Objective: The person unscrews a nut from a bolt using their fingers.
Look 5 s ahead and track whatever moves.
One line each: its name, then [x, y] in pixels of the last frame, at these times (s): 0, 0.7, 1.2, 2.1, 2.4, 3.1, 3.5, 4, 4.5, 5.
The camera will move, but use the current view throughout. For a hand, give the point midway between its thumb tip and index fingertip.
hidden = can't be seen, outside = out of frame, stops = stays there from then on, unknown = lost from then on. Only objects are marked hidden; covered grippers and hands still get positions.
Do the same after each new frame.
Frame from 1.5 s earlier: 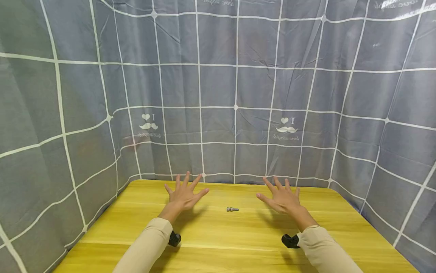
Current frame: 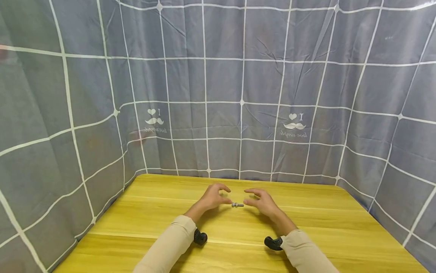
silver metal bolt: [238, 205] [237, 205] [238, 194] [235, 181] stops
small silver nut: [236, 205] [237, 205] [236, 194] [237, 181] stops
left hand: [229, 197] [233, 206] [234, 196] [234, 181] [233, 180] stops
right hand: [242, 197] [238, 207] [239, 196] [236, 181] stops

